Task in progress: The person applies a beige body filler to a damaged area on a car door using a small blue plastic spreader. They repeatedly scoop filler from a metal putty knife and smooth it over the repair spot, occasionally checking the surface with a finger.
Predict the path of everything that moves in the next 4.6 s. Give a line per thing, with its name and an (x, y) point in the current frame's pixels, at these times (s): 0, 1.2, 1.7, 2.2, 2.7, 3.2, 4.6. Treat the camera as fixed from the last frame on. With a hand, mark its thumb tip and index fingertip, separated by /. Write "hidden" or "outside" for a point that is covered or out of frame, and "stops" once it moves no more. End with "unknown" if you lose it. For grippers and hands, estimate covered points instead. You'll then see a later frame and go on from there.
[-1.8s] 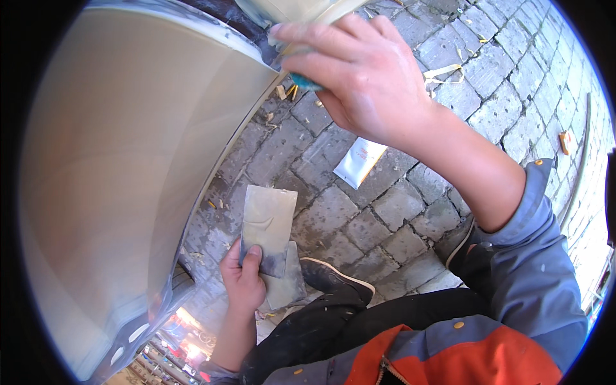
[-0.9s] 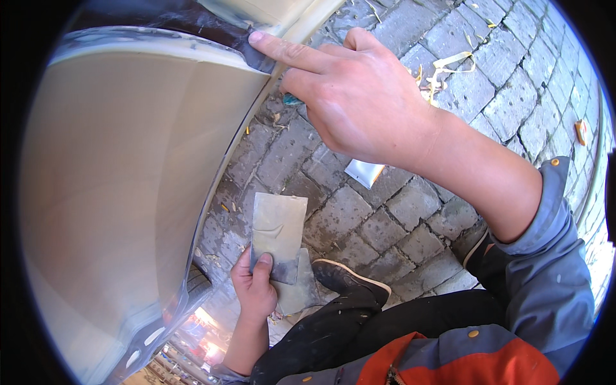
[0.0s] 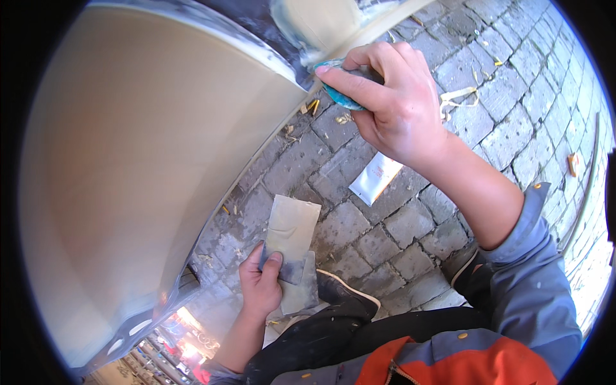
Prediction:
small blue plastic spreader: (345, 89) (355, 30) (347, 50) (343, 84) (347, 28) (343, 81) (378, 126)
right hand: (360, 97)/(328, 77) (372, 40)/(330, 17) (361, 70)/(322, 50) (367, 85)/(329, 69) (354, 46)/(321, 27) (366, 85)/(330, 72) (368, 106)/(366, 96)

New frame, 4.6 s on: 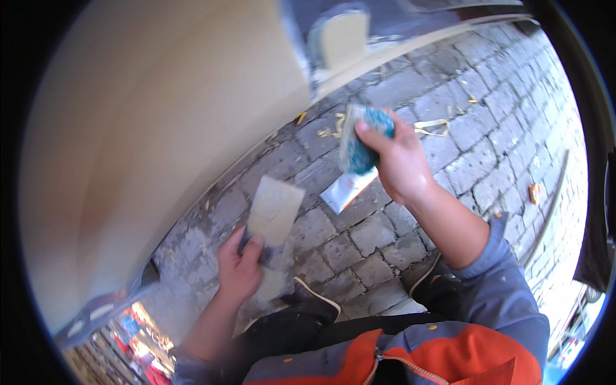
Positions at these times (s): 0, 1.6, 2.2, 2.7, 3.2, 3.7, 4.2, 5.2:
small blue plastic spreader: (364, 140) (378, 76) (344, 97) (346, 92) (359, 88) (355, 82) (347, 92) (353, 88)
right hand: (360, 121)/(358, 114) (387, 60)/(394, 57) (351, 79)/(356, 76) (360, 75)/(355, 79) (371, 77)/(367, 80) (365, 69)/(366, 74) (359, 81)/(357, 84) (364, 73)/(361, 76)

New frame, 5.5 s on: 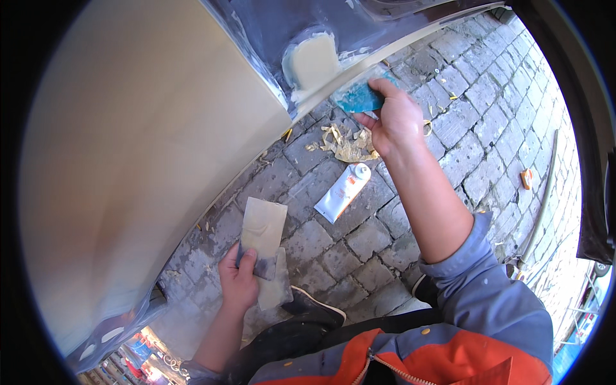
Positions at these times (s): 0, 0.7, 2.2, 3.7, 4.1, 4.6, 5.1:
small blue plastic spreader: (361, 91) (348, 68) (363, 84) (366, 102) (344, 126) (323, 174) (317, 214)
pair of metal putty knives with beige filler: (262, 241) (263, 242) (265, 236) (261, 240) (265, 237) (281, 246) (268, 235)
left hand: (252, 250)/(259, 240) (252, 250)/(260, 243) (254, 246)/(261, 238) (250, 250)/(257, 240) (252, 248)/(259, 239) (262, 258)/(269, 242) (251, 250)/(254, 231)
right hand: (370, 77)/(368, 82) (364, 54)/(362, 58) (360, 82)/(361, 74) (369, 88)/(370, 82) (343, 133)/(344, 126) (336, 155)/(323, 143) (311, 201)/(303, 195)

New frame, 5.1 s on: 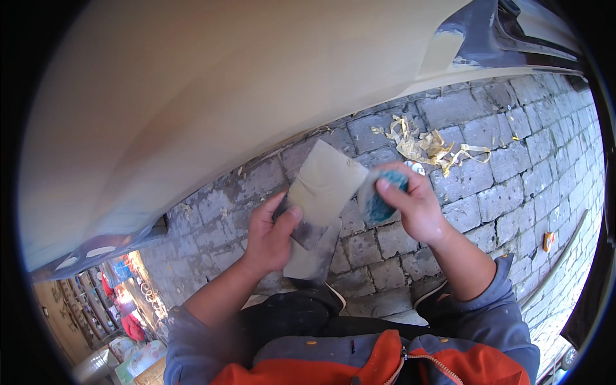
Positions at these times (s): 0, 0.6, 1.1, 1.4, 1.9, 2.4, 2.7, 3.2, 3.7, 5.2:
small blue plastic spreader: (381, 195) (350, 197) (415, 142) (425, 96) (417, 97) (417, 98) (417, 98) (424, 108) (416, 95) (414, 93)
pair of metal putty knives with beige filler: (320, 200) (319, 201) (301, 208) (306, 211) stops
left hand: (297, 209)/(305, 190) (311, 209)/(317, 202) (288, 215)/(294, 210) (291, 218)/(299, 213) stops
right hand: (380, 180)/(372, 172) (359, 221)/(341, 198) (402, 149)/(407, 130) (405, 107)/(409, 93) (396, 108)/(397, 94) (396, 117)/(397, 94) (400, 118)/(399, 97) (402, 122)/(402, 104) (393, 107)/(395, 92) (396, 109)/(395, 98)

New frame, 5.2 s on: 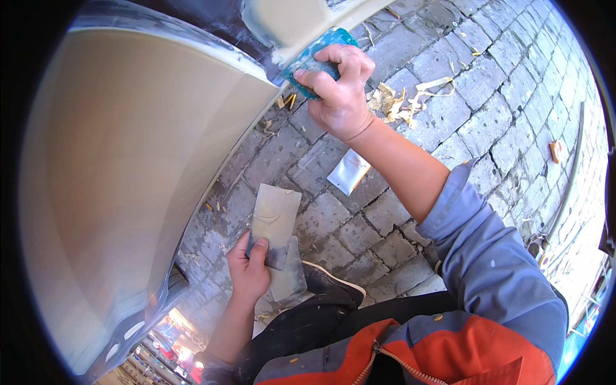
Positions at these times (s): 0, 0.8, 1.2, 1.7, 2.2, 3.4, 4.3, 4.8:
small blue plastic spreader: (320, 62) (317, 93) (318, 72) (305, 77) (323, 107) (318, 66) (345, 74) (359, 79)
right hand: (312, 88)/(298, 81) (332, 98)/(312, 82) (312, 96)/(296, 88) (309, 99)/(291, 82) (333, 110)/(317, 98) (330, 77)/(313, 64) (344, 89)/(356, 25) (351, 93)/(343, 71)

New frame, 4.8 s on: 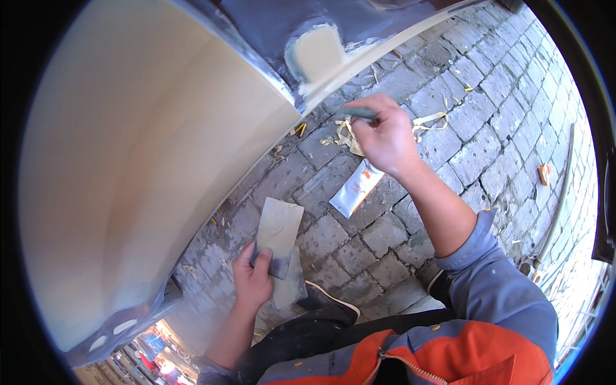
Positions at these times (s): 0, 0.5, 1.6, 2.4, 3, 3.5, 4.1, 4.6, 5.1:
small blue plastic spreader: (360, 114) (302, 227) (335, 100) (335, 92) (327, 104) (341, 104) (345, 90) (345, 104) (336, 83)
right hand: (353, 125)/(348, 107) (316, 226)/(296, 215) (342, 89)/(342, 91) (342, 79)/(340, 84) (330, 90)/(329, 94) (348, 93)/(344, 95) (356, 77)/(352, 79) (357, 109)/(348, 88) (331, 100)/(311, 89)

